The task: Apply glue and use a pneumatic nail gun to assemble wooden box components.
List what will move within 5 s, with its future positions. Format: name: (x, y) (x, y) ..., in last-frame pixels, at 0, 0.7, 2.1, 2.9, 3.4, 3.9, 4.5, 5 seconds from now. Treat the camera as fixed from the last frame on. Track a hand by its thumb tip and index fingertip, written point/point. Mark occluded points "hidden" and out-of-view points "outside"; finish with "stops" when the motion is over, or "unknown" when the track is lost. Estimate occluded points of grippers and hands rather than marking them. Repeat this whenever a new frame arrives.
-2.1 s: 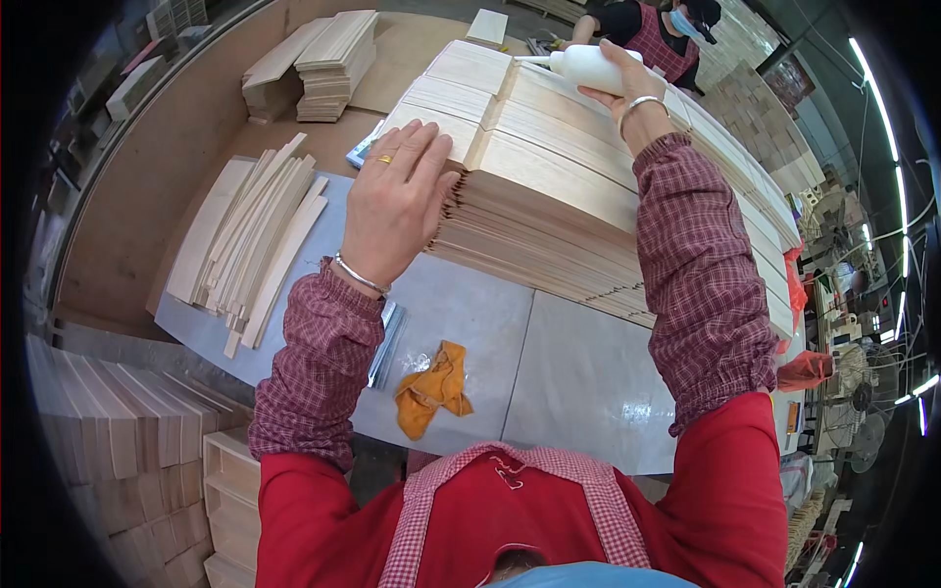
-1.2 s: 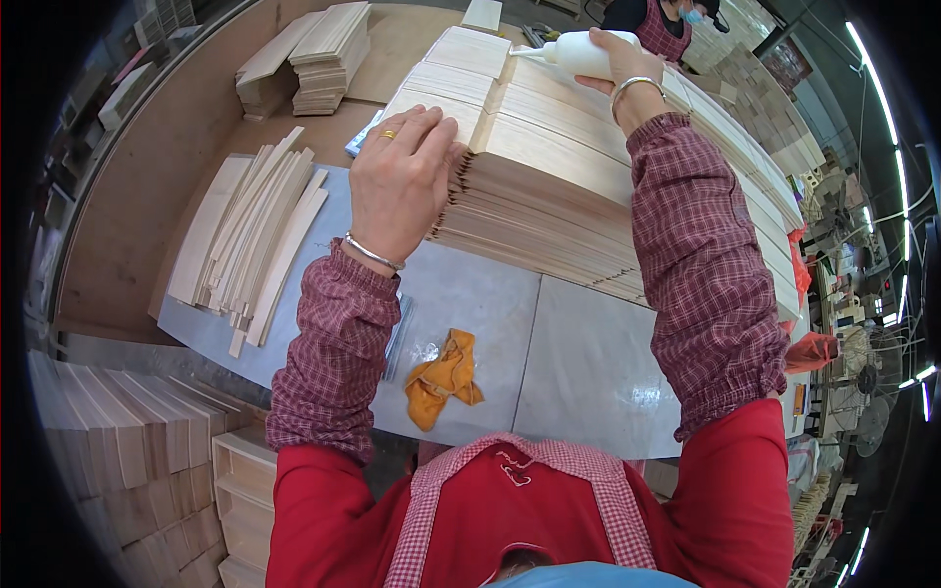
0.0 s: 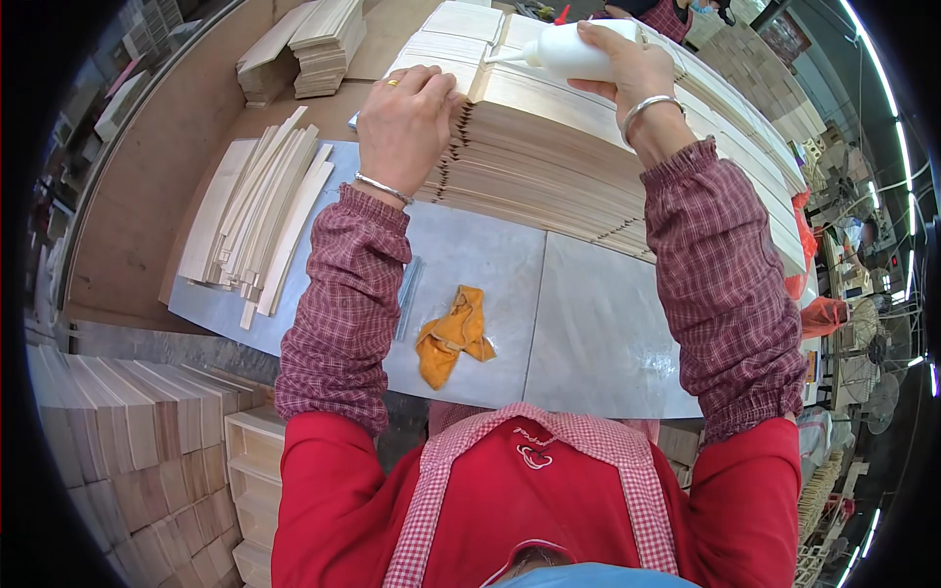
white glue bottle with white nozzle: (573, 51) (583, 94) (723, 107) (756, 158) (768, 196) (780, 230) (765, 144) (762, 140)
left hand: (452, 91)/(449, 84) (437, 93)/(446, 78) (626, 78)/(603, 71) stops
right hand: (579, 19)/(601, 37) (595, 70)/(609, 77) (728, 93)/(726, 105) (760, 138)/(758, 151) (770, 182)/(770, 185) (786, 220)/(777, 213) (771, 131)/(766, 137) (763, 131)/(769, 138)

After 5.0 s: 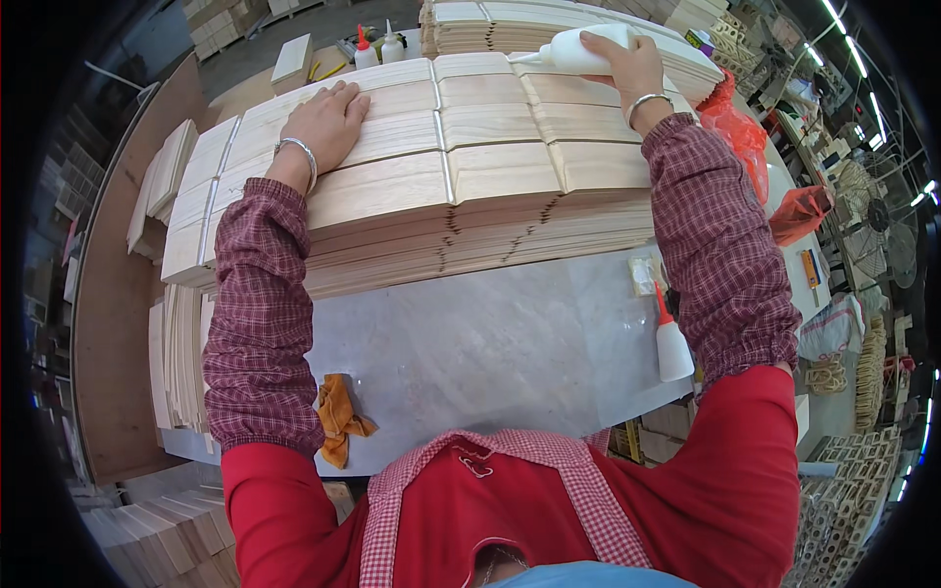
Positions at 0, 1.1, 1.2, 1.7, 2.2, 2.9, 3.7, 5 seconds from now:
white glue bottle with white nozzle: (582, 51) (626, 112) (630, 123) (664, 172) (684, 229) (725, 259) (687, 260) (687, 260)
grooved wooden strip that folds into a box frame: (400, 185) (400, 185) (400, 185) (400, 185) (400, 185) (400, 185) (400, 185) (455, 251)
left hand: (362, 97)/(353, 96) (361, 95)/(354, 94) (360, 96)/(352, 95) (362, 93)/(354, 91) (358, 93)/(351, 87) (328, 93)/(321, 83) (320, 106)/(309, 93) (186, 303)/(202, 284)
right hand: (588, 38)/(613, 42) (627, 96)/(656, 90) (633, 106)/(660, 98) (670, 153)/(691, 137) (696, 212)/(710, 184) (750, 235)/(734, 241) (722, 213)/(716, 215) (690, 254)/(678, 243)

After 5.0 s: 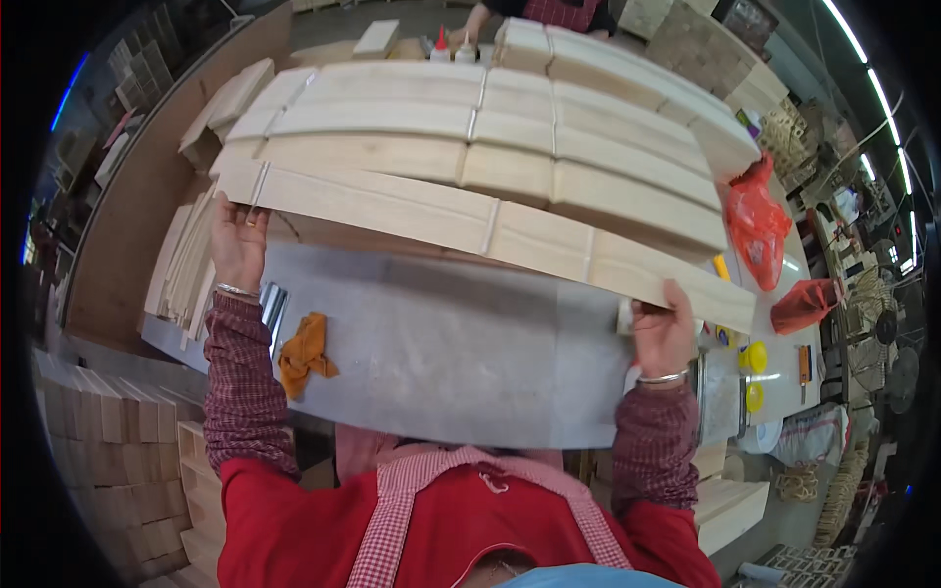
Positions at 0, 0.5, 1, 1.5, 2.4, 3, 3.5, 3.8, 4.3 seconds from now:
grooved wooden strip that folds into a box frame: (463, 220) (487, 350) (468, 352) (471, 343) (480, 351) (480, 348) (473, 348) (470, 352) (462, 337)
left hand: (221, 190)/(241, 182) (265, 312)/(278, 306) (293, 328)/(309, 328) (295, 319)/(302, 321) (284, 321)/(290, 321) (286, 320)/(290, 318) (295, 327)/(298, 324) (316, 333)/(317, 327) (385, 357)/(373, 333)
right hand: (676, 283)/(667, 271) (654, 365)/(649, 357) (660, 362)/(660, 352) (654, 356)/(660, 342) (644, 350)/(648, 338) (642, 348)/(647, 335) (630, 347)/(637, 335) (605, 340)/(619, 309) (512, 358)/(504, 309)

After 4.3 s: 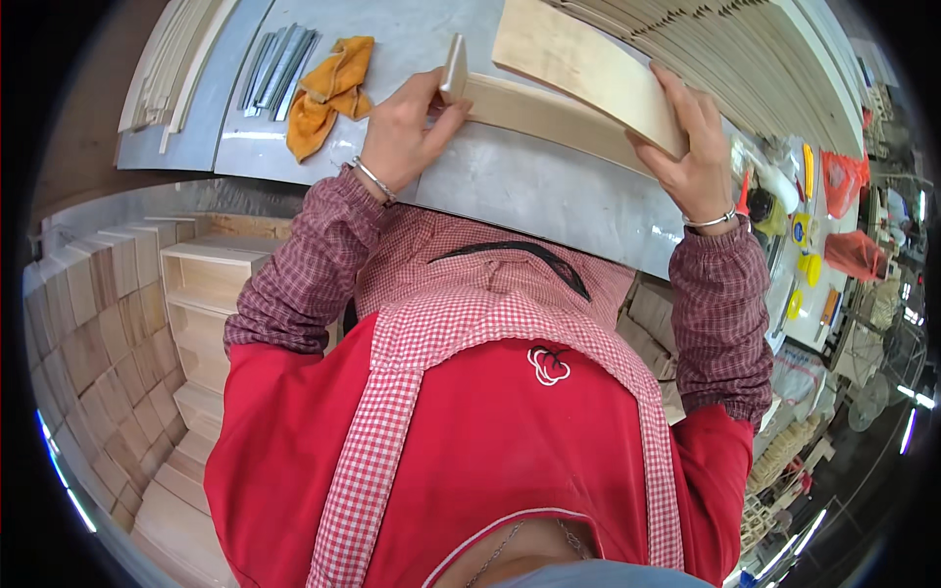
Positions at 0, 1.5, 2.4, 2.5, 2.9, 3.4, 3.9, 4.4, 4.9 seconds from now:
grooved wooden strip that folds into a box frame: (566, 100) (580, 110) (584, 121) (589, 123) (589, 114) (569, 113) (564, 111) (558, 108) (557, 90)
yellow-green pneumatic nail gun: (765, 210) (765, 210) (773, 233) (774, 232) (824, 211) (592, 0) outside (594, 24) (625, 58)
left hand: (458, 107)/(446, 76) (485, 115)/(492, 47) (453, 120)/(465, 50) (459, 121)/(468, 50) (480, 119)/(485, 51) (489, 126)/(500, 56) (494, 120)/(499, 54) stops
right hand: (641, 135)/(655, 72) (620, 159)/(638, 90) (753, 267)/(777, 260) (757, 257)/(780, 251) (807, 263)/(814, 247) (654, 110)/(674, 112) (642, 103)/(665, 106) (654, 151)/(659, 122) (668, 197)/(671, 135)

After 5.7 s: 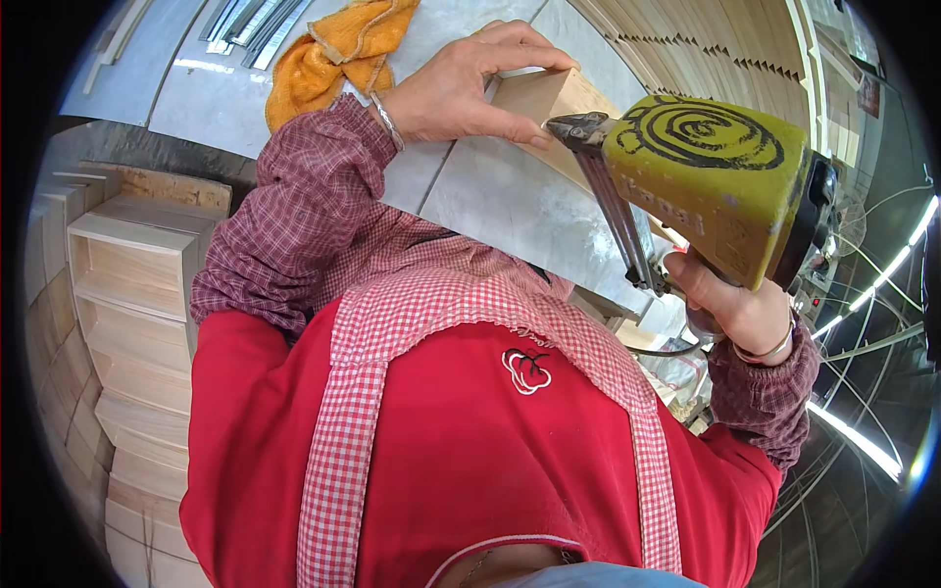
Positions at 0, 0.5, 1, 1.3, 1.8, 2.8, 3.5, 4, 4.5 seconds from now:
grooved wooden strip that folds into a box frame: (562, 112) (597, 140) (603, 148) (603, 148) (596, 150) (560, 124) (558, 122) (565, 128) (565, 128)
yellow-green pneumatic nail gun: (706, 191) (751, 250) (724, 293) (706, 280) (688, 246) (693, 252) stops
orange cloth rag: (338, 60) (338, 60) (378, 27) outside outside stops
white glue bottle with red nozzle: (665, 268) (665, 268) (665, 268) (665, 268) (665, 268) (665, 268) (659, 257) (697, 240) (651, 160)
left hand: (529, 136)/(572, 76) (515, 111)/(532, 86) (360, 58)/(359, 35) outside (499, 110)/(500, 52) (471, 89)/(472, 72) (428, 73)/(432, 64) (456, 116)/(465, 82) (469, 126)/(483, 89)
right hand: (684, 277)/(693, 236) (730, 268)/(730, 263) (710, 294)/(708, 298) (687, 289)/(691, 294) (669, 255)/(688, 261) (641, 223)/(633, 210) (649, 269)/(664, 273) (711, 263)/(701, 236) (684, 170)/(675, 134)

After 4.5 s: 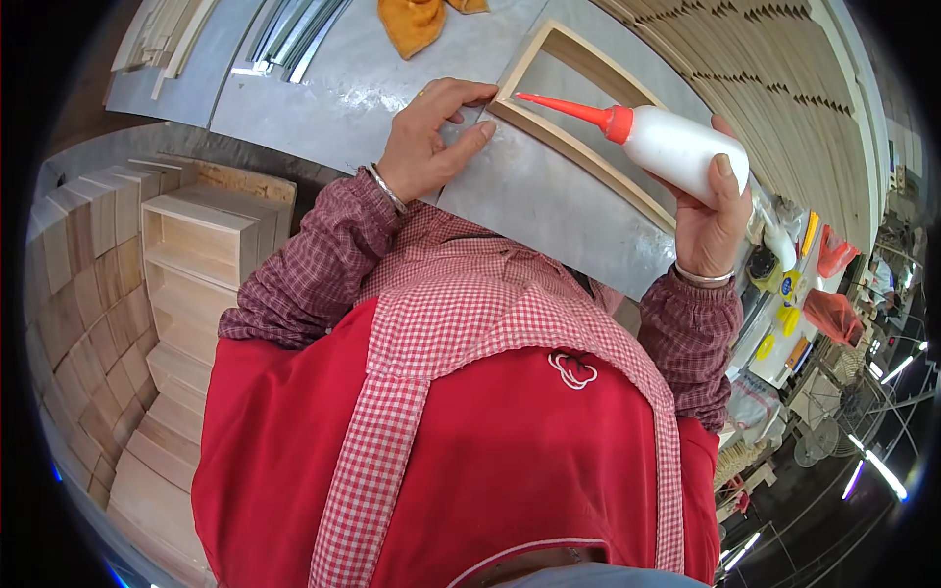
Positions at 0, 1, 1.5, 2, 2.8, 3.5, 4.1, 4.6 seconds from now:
white glue bottle with red nozzle: (676, 150) (684, 111) (701, 93) (744, 169) (769, 259) (743, 309) (677, 171) (690, 198)
left hand: (485, 127)/(495, 91) (485, 132)/(495, 95) (481, 135)/(491, 96) (473, 133)/(486, 95) (454, 126)/(460, 90) (453, 119)/(456, 82) (474, 126)/(485, 89) (477, 126)/(489, 89)
right hand: (716, 159)/(711, 123) (717, 115)/(725, 93) (730, 98)/(740, 83) (774, 184)/(779, 167) (783, 269)/(792, 260) (757, 319)/(771, 306) (715, 188)/(726, 152) (721, 206)/(737, 177)

